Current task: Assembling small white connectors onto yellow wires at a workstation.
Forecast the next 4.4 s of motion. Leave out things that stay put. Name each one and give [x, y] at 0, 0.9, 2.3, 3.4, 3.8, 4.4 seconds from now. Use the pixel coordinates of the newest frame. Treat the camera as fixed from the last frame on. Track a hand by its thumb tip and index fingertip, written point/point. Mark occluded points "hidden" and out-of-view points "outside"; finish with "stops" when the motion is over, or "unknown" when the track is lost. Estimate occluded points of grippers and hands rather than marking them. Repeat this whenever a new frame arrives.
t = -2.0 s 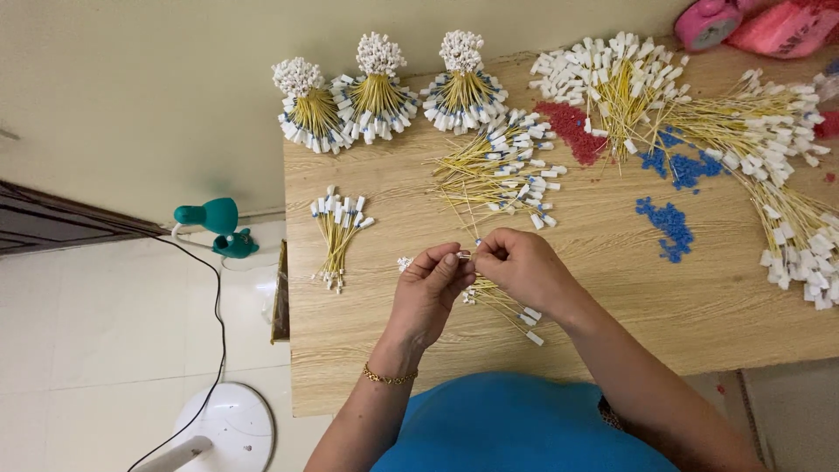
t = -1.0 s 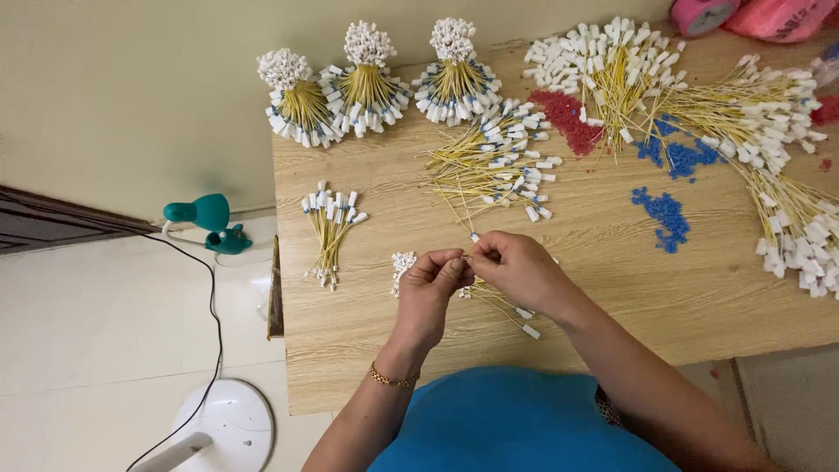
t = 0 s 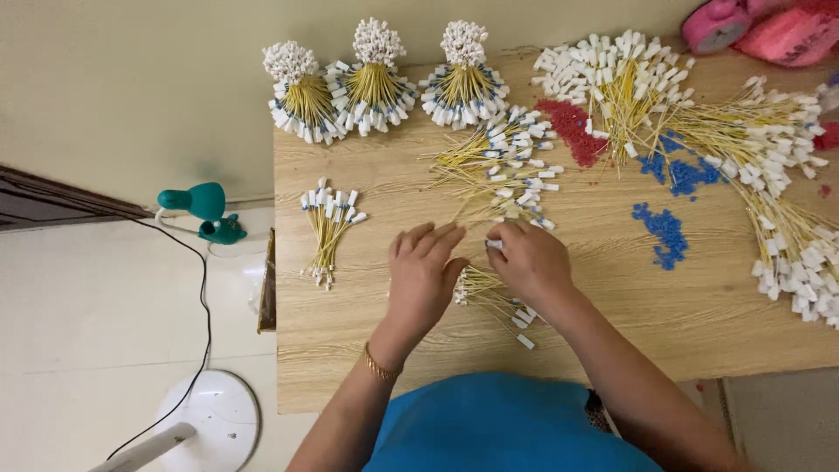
yellow wire with white and blue end: [475, 232] [499, 246] [479, 258] [481, 278] [481, 268] [472, 266]
small white connector: hidden hidden hidden hidden [407, 250] [456, 260]
left hand: [464, 261]/[461, 229] [445, 265]/[447, 268] [452, 261]/[454, 262] [401, 264]/[399, 260] [405, 253]/[405, 248] [447, 264]/[452, 257]
right hand: [490, 248]/[495, 239] [535, 240]/[535, 223] [475, 265]/[474, 258] [478, 279]/[483, 279] [477, 270]/[478, 272] [475, 268]/[479, 273]

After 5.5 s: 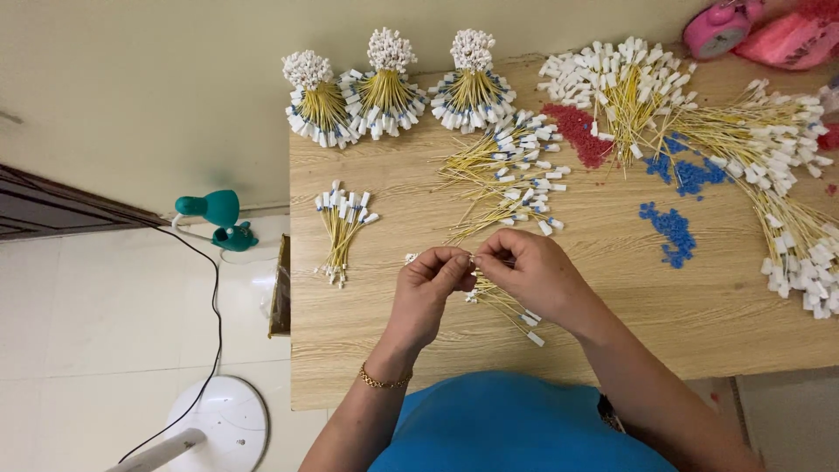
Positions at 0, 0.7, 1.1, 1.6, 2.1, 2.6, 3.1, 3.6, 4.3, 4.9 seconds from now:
yellow wire with white and blue end: [482, 258] [480, 258] [480, 258] [478, 261] [477, 262] [480, 280] [498, 289] hidden hidden hidden
yellow wire with white and blue end: hidden hidden hidden hidden hidden hidden [511, 225] [495, 209] [499, 237] [480, 246]
small white connector: [471, 258] [462, 255] [464, 257] [466, 259] [468, 262] [472, 277] hidden hidden hidden hidden
left hand: [462, 260]/[469, 260] [451, 258]/[459, 250] [453, 260]/[462, 251] [457, 262]/[465, 254] [461, 263]/[468, 258] [463, 282]/[469, 276] [455, 291]/[454, 279] [475, 234]/[461, 202] [458, 261]/[463, 262] [455, 257]/[459, 247]
right hand: [478, 261]/[483, 262] [482, 256]/[485, 262] [480, 260]/[485, 266] [478, 260]/[483, 265] [476, 259]/[483, 260] [478, 284]/[488, 288] [545, 237]/[546, 229] [526, 216]/[527, 200] [508, 257]/[506, 231] [485, 253]/[485, 252]

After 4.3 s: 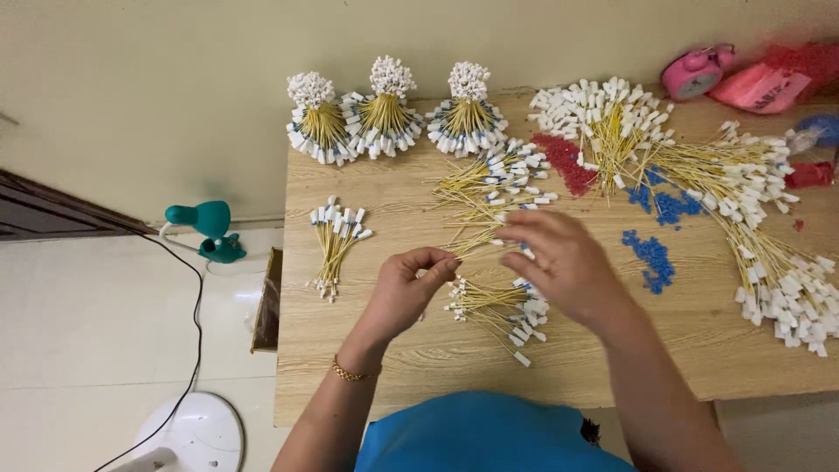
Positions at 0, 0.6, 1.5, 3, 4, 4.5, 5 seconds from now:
yellow wire with white and blue end: [493, 244] [474, 252] [475, 258] [485, 289] [471, 267] stops
left hand: [452, 266]/[456, 268] [450, 262]/[454, 253] [452, 262]/[457, 262] [409, 274]/[404, 269] [440, 260]/[442, 256] [444, 262]/[452, 257] [445, 262]/[453, 256]
right hand: [502, 262]/[500, 237] [479, 259]/[478, 258] [470, 262]/[470, 260] [481, 291]/[486, 296] [474, 272]/[476, 276] [473, 271]/[476, 271] [472, 266]/[476, 267]

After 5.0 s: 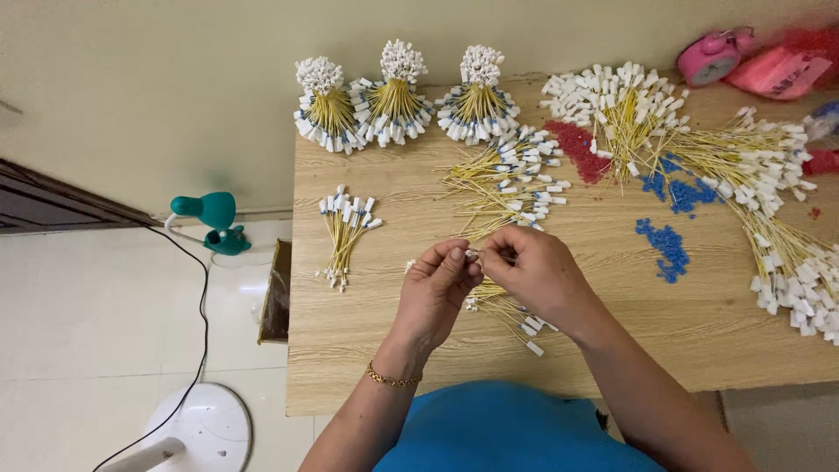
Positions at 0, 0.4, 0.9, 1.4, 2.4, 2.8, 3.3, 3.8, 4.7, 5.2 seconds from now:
yellow wire with white and blue end: [485, 256] [487, 256] [486, 257] [486, 262] [500, 283] hidden hidden hidden hidden hidden
yellow wire with white and blue end: hidden hidden hidden hidden [506, 229] [505, 226] [524, 239] [491, 241] [486, 253] [491, 290]
small white connector: [471, 253] [474, 253] [474, 255] [472, 261] [464, 277] hidden hidden hidden hidden hidden
left hand: [455, 252]/[463, 245] [459, 255]/[465, 247] [461, 257]/[468, 250] [459, 262]/[465, 257] [457, 282]/[456, 277] [488, 239]/[476, 204] [465, 255]/[467, 251] [477, 257]/[478, 250] [468, 255]/[470, 258] [406, 269]/[403, 263]
right hand: [483, 255]/[486, 257] [486, 256]/[491, 258] [484, 262]/[492, 258] [486, 262]/[488, 268] [533, 247]/[542, 241] [531, 231]/[542, 221] [562, 242]/[573, 216] [498, 248]/[498, 244] [483, 258]/[483, 256] [489, 294]/[494, 295]

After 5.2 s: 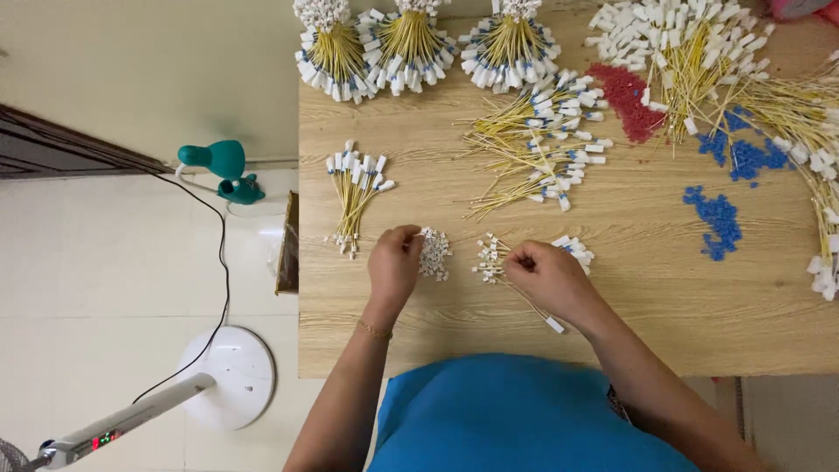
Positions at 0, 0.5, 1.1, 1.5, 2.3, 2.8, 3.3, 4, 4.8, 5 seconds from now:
yellow wire with white and blue end: [509, 262] [510, 260] [503, 238] [505, 242] stops
small white connector: hidden hidden [467, 221] [483, 230] [490, 233] [490, 231] [493, 239] [489, 235] [493, 237] [496, 238]
left hand: [417, 235]/[414, 228] [442, 232]/[435, 235] [455, 221]/[465, 210] [463, 228]/[476, 225] [472, 234]/[481, 226] [472, 232]/[483, 225] [481, 239]/[491, 244] [473, 235]/[482, 229] [479, 237]/[486, 231] [480, 235]/[489, 230]
right hand: [506, 267]/[511, 268] [505, 266]/[509, 268] [507, 243]/[508, 243] [507, 245]/[509, 245] [509, 240]/[510, 242] [506, 246]/[515, 241] [507, 245]/[514, 246] [508, 241]/[513, 248] [507, 247]/[512, 246] [510, 248]/[519, 248]

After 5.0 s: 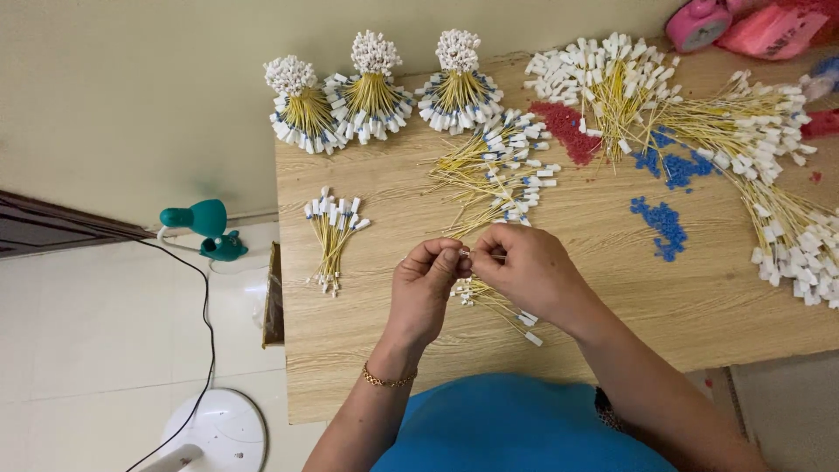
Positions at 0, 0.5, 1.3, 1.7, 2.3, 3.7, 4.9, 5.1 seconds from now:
yellow wire with white and blue end: [476, 254] [474, 251] [497, 283] hidden hidden hidden hidden hidden
yellow wire with white and blue end: hidden hidden [490, 224] [481, 223] [489, 242] [473, 251] [468, 253] [468, 258]
small white connector: [464, 253] [467, 251] [460, 276] hidden hidden hidden hidden hidden
left hand: [450, 252]/[457, 247] [459, 254]/[465, 248] [457, 287]/[455, 273] [469, 245]/[460, 220] [442, 255]/[445, 259] [443, 254]/[451, 251] [448, 259]/[454, 254] [446, 262]/[451, 261]
right hand: [475, 259]/[484, 259] [472, 252]/[474, 253] [514, 234]/[528, 225] [514, 229]/[520, 218] [537, 244]/[544, 229] [476, 256]/[482, 259] [463, 257]/[461, 256] [462, 264]/[466, 265]

